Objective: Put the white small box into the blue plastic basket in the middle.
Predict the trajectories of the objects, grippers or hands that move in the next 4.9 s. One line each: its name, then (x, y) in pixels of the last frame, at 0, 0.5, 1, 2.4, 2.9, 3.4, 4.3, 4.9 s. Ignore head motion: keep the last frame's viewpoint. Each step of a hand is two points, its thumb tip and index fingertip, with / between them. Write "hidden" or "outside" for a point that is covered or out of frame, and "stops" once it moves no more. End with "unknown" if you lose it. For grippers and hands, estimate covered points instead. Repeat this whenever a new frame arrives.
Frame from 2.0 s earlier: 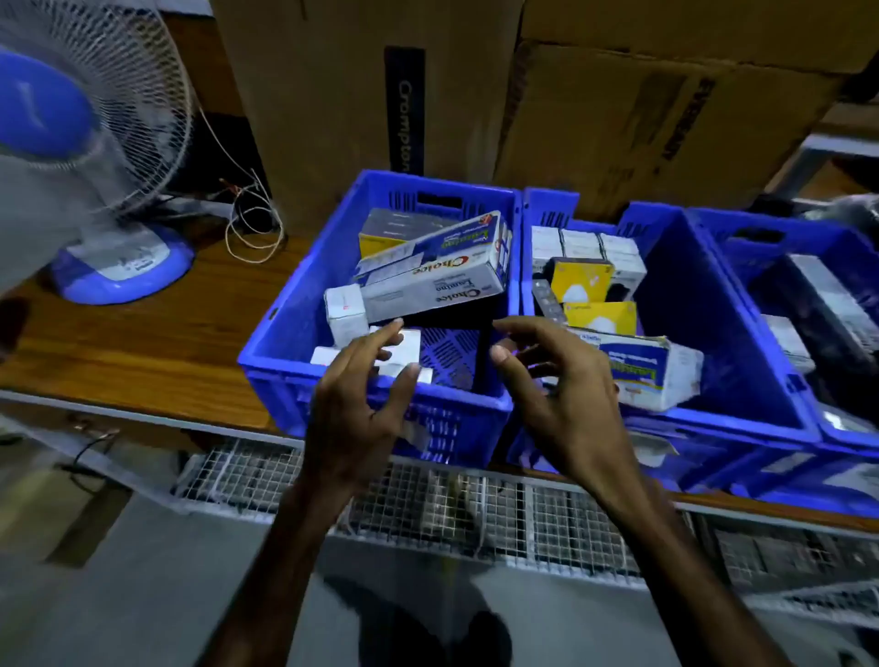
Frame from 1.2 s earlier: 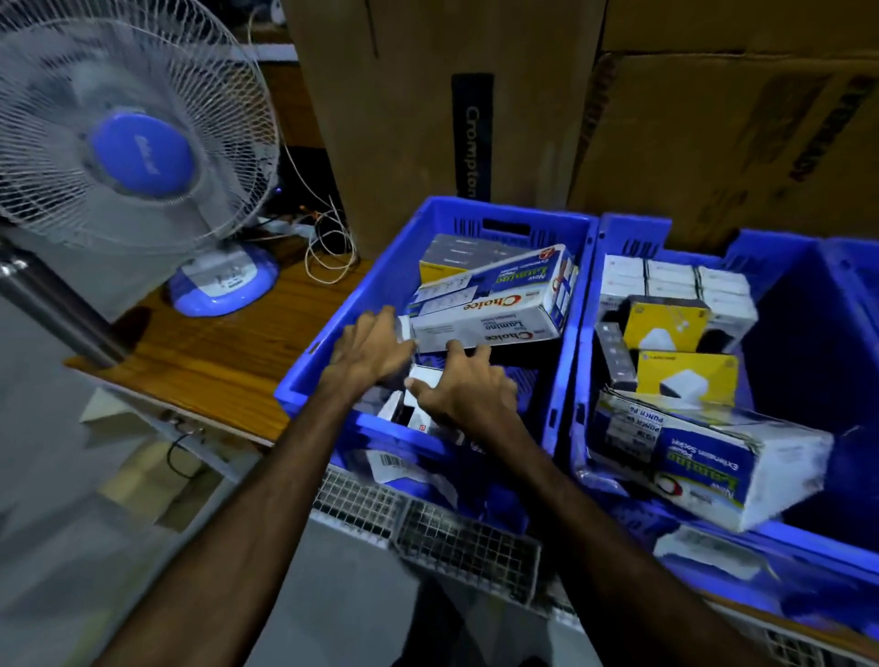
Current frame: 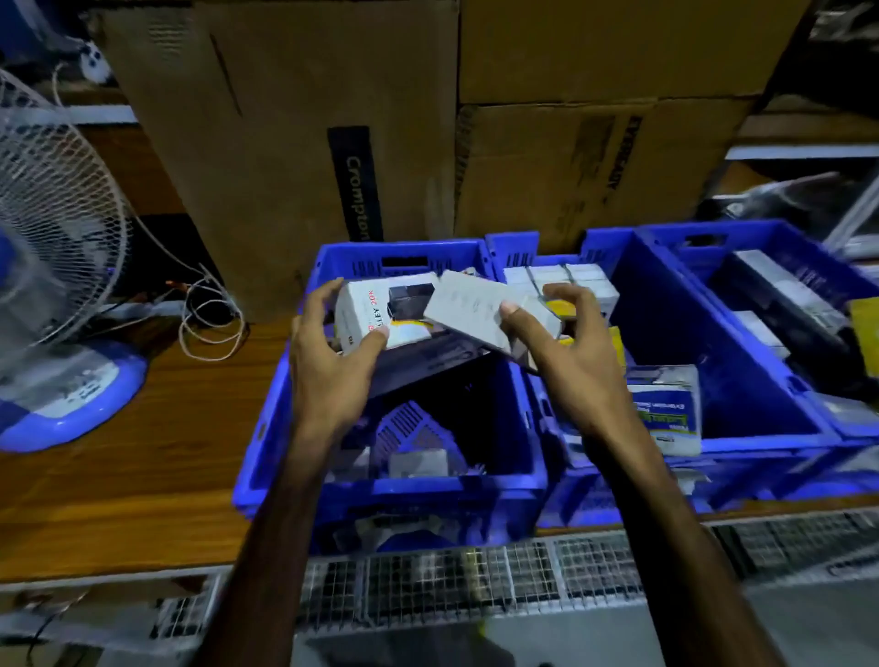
small white charger box: (389, 311) (556, 260) (624, 264) (633, 289) stops
small white charger box: (488, 315) (665, 305) (654, 344) stops
yellow charger package: (543, 352) (543, 352) (543, 352) (543, 352) (548, 368) (541, 340) (351, 406) (353, 421)
yellow charger package: (591, 354) (591, 354) (591, 354) (591, 354) (574, 359) (594, 320) (448, 373) (440, 410)
left hand: (384, 330)/(347, 279) (549, 271)/(539, 222) (626, 261)/(629, 226) (558, 334)/(569, 317) (550, 357)/(553, 351) (528, 297)/(553, 296) (317, 383)/(340, 359) (369, 398)/(354, 381)
right hand: (509, 303)/(538, 291) (675, 280)/(714, 239) (677, 298)/(659, 255) (604, 328)/(589, 310) (586, 366)/(555, 338) (584, 323)/(587, 298) (437, 374)/(448, 332) (444, 376)/(442, 349)

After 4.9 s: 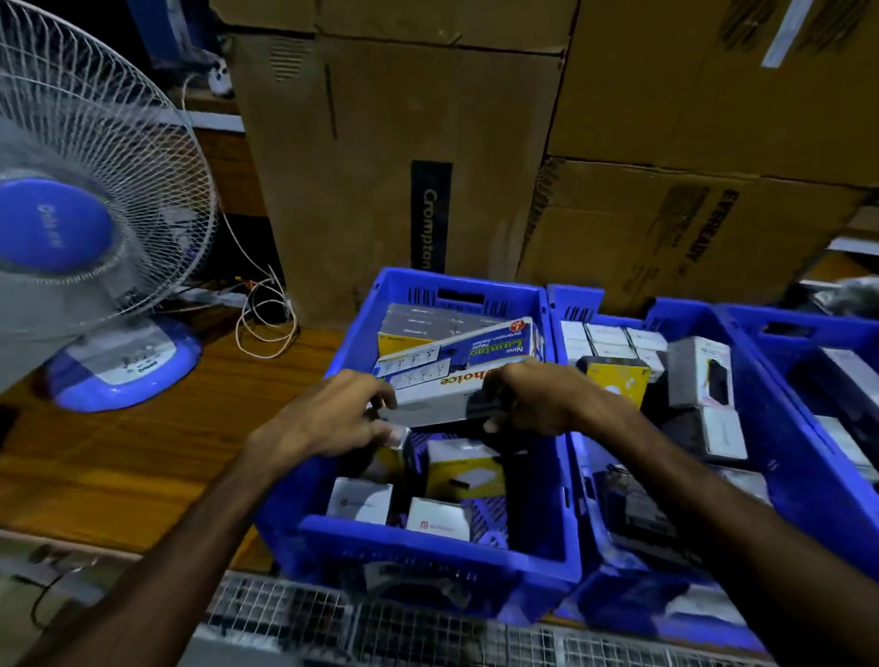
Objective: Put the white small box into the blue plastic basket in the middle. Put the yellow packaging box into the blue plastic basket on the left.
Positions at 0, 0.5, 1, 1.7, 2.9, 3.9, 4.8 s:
small white charger box: (360, 501) (360, 501) (369, 498) (380, 478) (607, 421) (604, 433) (604, 433)
small white charger box: (439, 520) (439, 520) (433, 515) (436, 502) (666, 421) (653, 426) (653, 426)
yellow charger package: (382, 451) (363, 438) stops
yellow charger package: (617, 381) (617, 381) (617, 381) (617, 381) (617, 381) (624, 397) (476, 461)
left hand: (404, 434)/(392, 411) (461, 446)/(457, 433) (366, 528)/(371, 484) (393, 508)/(401, 456) (638, 424)/(633, 372) (635, 430)/(617, 421) (391, 444)/(398, 444)
right hand: (485, 429)/(487, 398) (522, 432)/(526, 412) (457, 528)/(432, 486) (436, 508)/(433, 493) (667, 413)/(660, 370) (630, 393)/(642, 379) (446, 433)/(449, 398)

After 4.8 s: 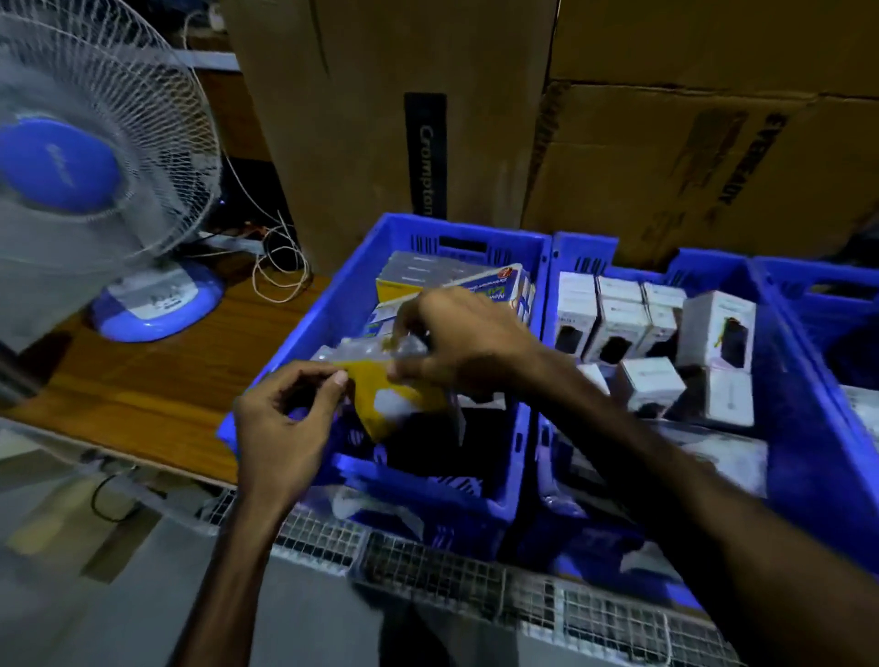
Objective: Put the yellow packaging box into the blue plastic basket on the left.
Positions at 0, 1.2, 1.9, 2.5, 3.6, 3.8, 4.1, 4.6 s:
yellow charger package: (394, 392) (335, 442) stops
yellow charger package: outside outside outside outside (777, 298) (601, 289) (375, 278) (376, 321)
yellow charger package: hidden hidden hidden outside outside (714, 290) (527, 304) (439, 445)
left hand: (339, 376)/(344, 377) (736, 431)/(730, 437) outside outside (803, 333)/(744, 321) (606, 309)/(578, 313) (355, 291)/(338, 261) (340, 315)/(363, 288)
right hand: (386, 368)/(400, 336) (819, 436)/(809, 420) outside outside outside (844, 325)/(820, 340) (588, 304)/(598, 299) (406, 386)/(432, 373)

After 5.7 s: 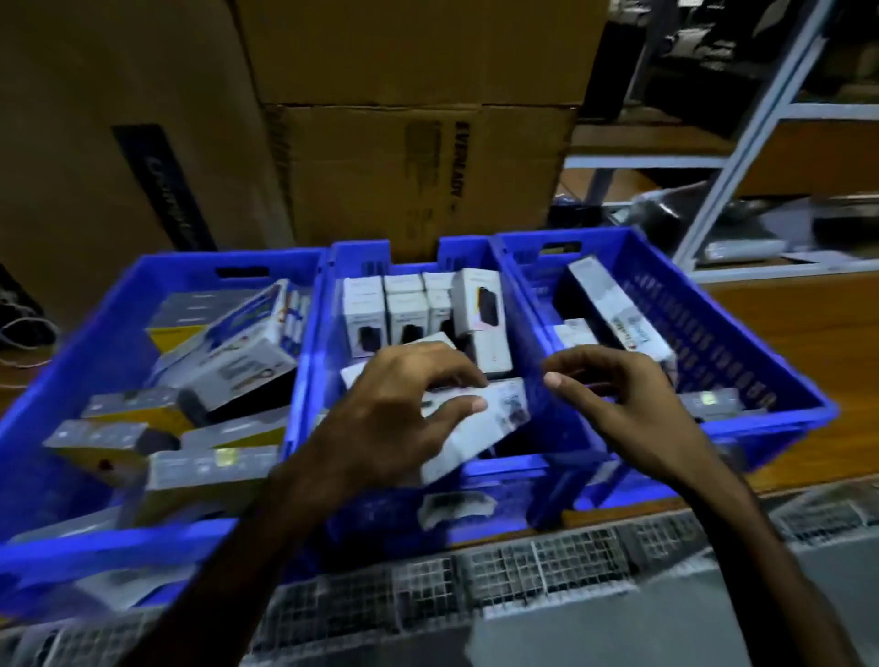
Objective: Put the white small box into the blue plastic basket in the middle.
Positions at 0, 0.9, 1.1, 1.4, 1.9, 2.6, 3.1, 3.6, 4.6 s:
small white charger box: hidden (555, 356) (548, 363) (550, 363) (559, 352) (548, 272) (383, 282) (373, 336) hidden
small white charger box: (575, 336) (579, 334) (580, 337) (578, 338) (581, 336) (604, 279) (466, 291) (430, 309) (433, 308)
long Choice extension socket box: (460, 424) (460, 424) (460, 424) (460, 424) (460, 424) (460, 424) (460, 424) (460, 424) (421, 393)
left hand: (481, 397)/(478, 387) (576, 347)/(572, 316) (572, 356)/(570, 319) (561, 345)/(566, 322) (576, 342)/(579, 314) (556, 287)/(538, 229) (382, 298)/(383, 237) (386, 310)/(373, 267) (415, 406)/(385, 367)
right hand: (547, 378)/(544, 378) (586, 374)/(587, 352) (590, 364)/(594, 334) (585, 369)/(601, 332) (583, 361)/(594, 333) (641, 286)/(644, 292) (487, 303)/(499, 284) (474, 308)/(468, 300) (497, 418)/(466, 351)

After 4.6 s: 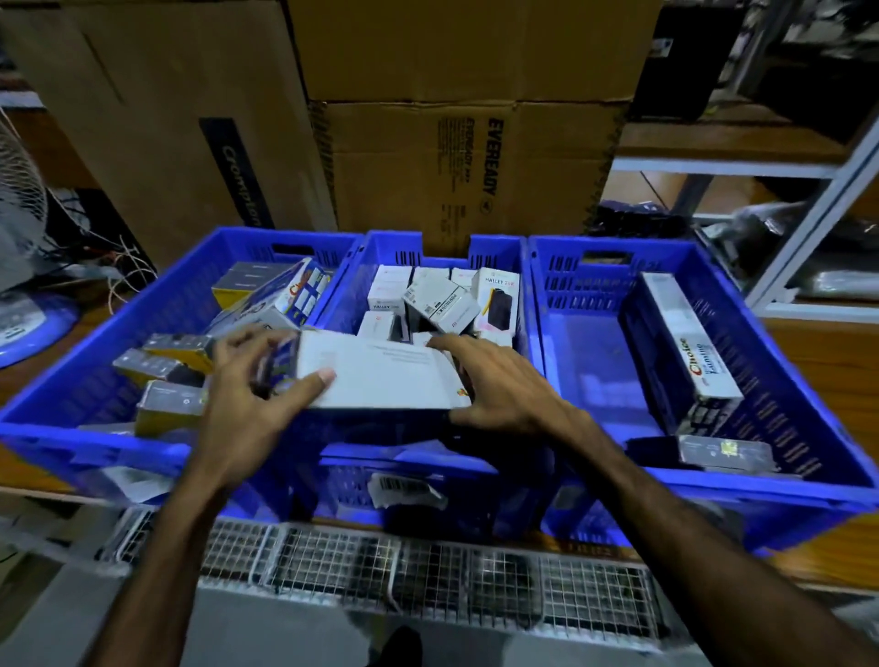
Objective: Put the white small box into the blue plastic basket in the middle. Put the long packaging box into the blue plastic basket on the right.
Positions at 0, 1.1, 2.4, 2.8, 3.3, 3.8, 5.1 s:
long Choice extension socket box: (368, 374) (615, 321) (593, 333) stops
long Choice extension socket box: (271, 303) (271, 303) (271, 303) (260, 312) (264, 303) (323, 246) (641, 309)
left hand: (331, 380)/(316, 340) (614, 419)/(650, 381) (250, 371)/(240, 340) (170, 330)/(167, 303) (184, 327)/(185, 312) (203, 262)/(206, 254) (629, 377)/(625, 366)
right hand: (448, 414)/(432, 344) (671, 421)/(683, 398) (320, 358)/(322, 335) (253, 329)/(275, 250) (244, 306)/(253, 229) (275, 286)/(343, 214) (654, 372)/(710, 325)

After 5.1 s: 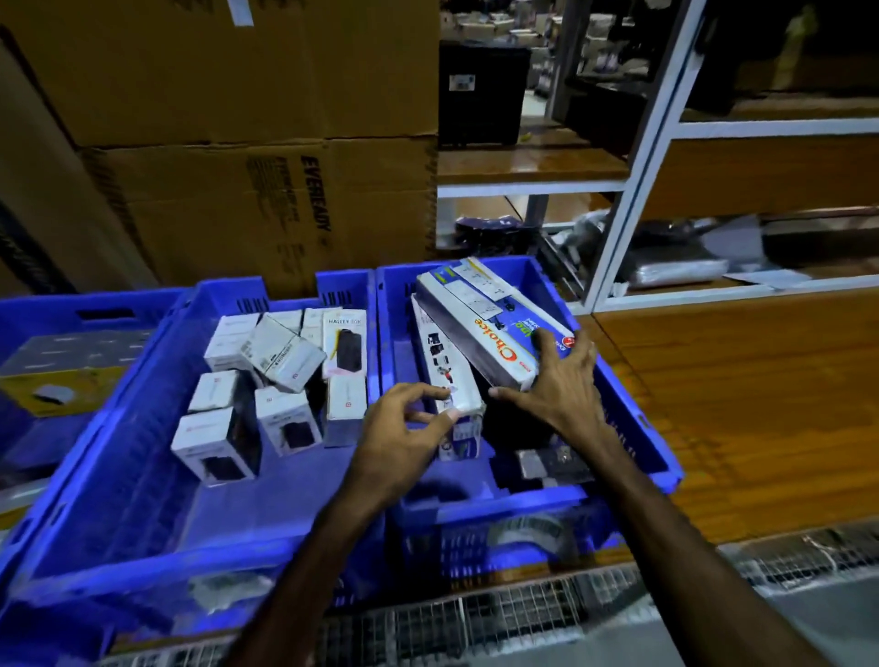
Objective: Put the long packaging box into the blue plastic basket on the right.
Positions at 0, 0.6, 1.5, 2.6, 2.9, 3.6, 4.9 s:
small white charger box: (283, 353) (283, 353) (283, 353) (283, 353) (283, 353) (283, 353) (327, 321)
yellow charger package: (549, 462) (549, 462) (503, 445) outside outside outside outside
yellow charger package: hidden (553, 481) (544, 459) (258, 409) outside outside outside
left hand: (453, 409)/(450, 397) (519, 480)/(539, 430) (489, 440)/(474, 431) outside outside outside (143, 436)/(175, 404)
right hand: (490, 392)/(535, 338) (570, 447)/(561, 419) (560, 450)/(549, 431) (331, 384)/(342, 379) (5, 377)/(66, 375) outside/(16, 422) (349, 324)/(376, 322)

